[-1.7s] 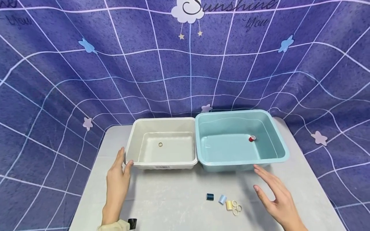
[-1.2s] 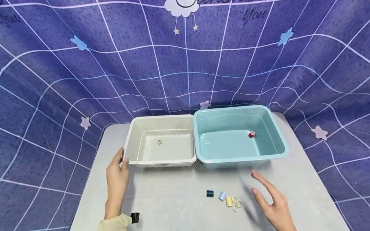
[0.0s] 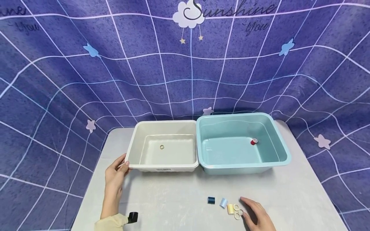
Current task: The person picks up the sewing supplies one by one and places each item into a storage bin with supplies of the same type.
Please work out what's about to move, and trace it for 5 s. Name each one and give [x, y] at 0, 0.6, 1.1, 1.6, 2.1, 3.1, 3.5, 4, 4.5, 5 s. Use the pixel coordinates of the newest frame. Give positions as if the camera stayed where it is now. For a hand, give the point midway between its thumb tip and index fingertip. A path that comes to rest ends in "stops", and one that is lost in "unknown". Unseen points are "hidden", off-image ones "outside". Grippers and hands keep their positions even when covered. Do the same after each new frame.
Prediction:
small metal thimble ring: [241, 212] [240, 212] [239, 211] [239, 209] [238, 205] [218, 195] [205, 188] [194, 176] [181, 166] [170, 154]
right hand: [236, 207] [232, 210] [232, 209] [233, 208] [235, 204] [212, 196] [200, 190] [188, 178] [177, 167] [166, 153]

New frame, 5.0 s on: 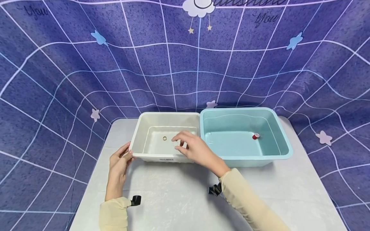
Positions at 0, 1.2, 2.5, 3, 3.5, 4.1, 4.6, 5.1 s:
small metal thimble ring: [175, 144] [161, 124] [168, 133] [168, 135] [168, 136] [170, 137] stops
right hand: [170, 144] [156, 125] [167, 133] [168, 135] [167, 136] [166, 134] [153, 131] [152, 132]

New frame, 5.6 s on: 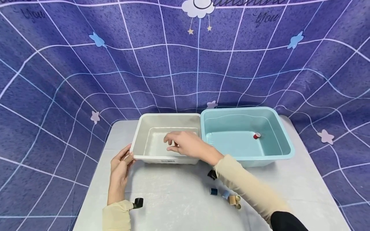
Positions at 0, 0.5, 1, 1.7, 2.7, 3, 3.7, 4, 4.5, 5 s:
right hand: [162, 146] [175, 158] [188, 171] [203, 179] [208, 189] [208, 191] stops

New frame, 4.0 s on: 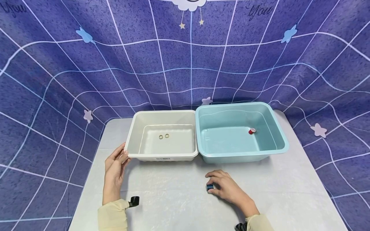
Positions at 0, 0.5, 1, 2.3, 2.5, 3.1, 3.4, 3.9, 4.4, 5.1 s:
dark teal thread spool: [210, 187] [210, 187] [210, 187] [210, 180] [210, 179] [216, 174] [217, 172] [221, 168] [226, 158] [231, 132]
right hand: [204, 188] [204, 189] [204, 189] [203, 180] [204, 179] [209, 174] [210, 172] [213, 169] [218, 160] [223, 135]

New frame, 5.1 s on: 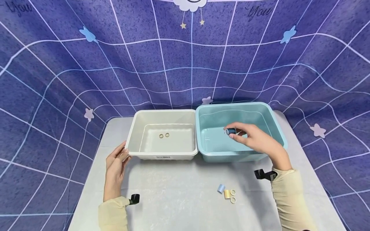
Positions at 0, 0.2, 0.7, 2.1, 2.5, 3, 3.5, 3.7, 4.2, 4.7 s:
dark teal thread spool: [231, 131] [231, 125] [231, 115] [233, 126] [235, 127] stops
right hand: [223, 133] [224, 127] [224, 116] [228, 127] [232, 131] [231, 130] [233, 133] [232, 133] [231, 132] [231, 129]

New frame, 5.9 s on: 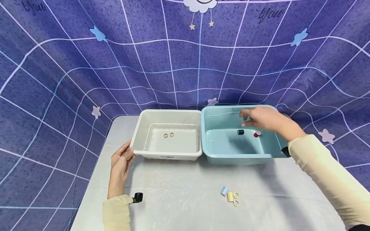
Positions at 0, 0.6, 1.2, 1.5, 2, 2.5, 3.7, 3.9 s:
right hand: [237, 123] [240, 133] [238, 156] [238, 167] [232, 183] [226, 194] stops

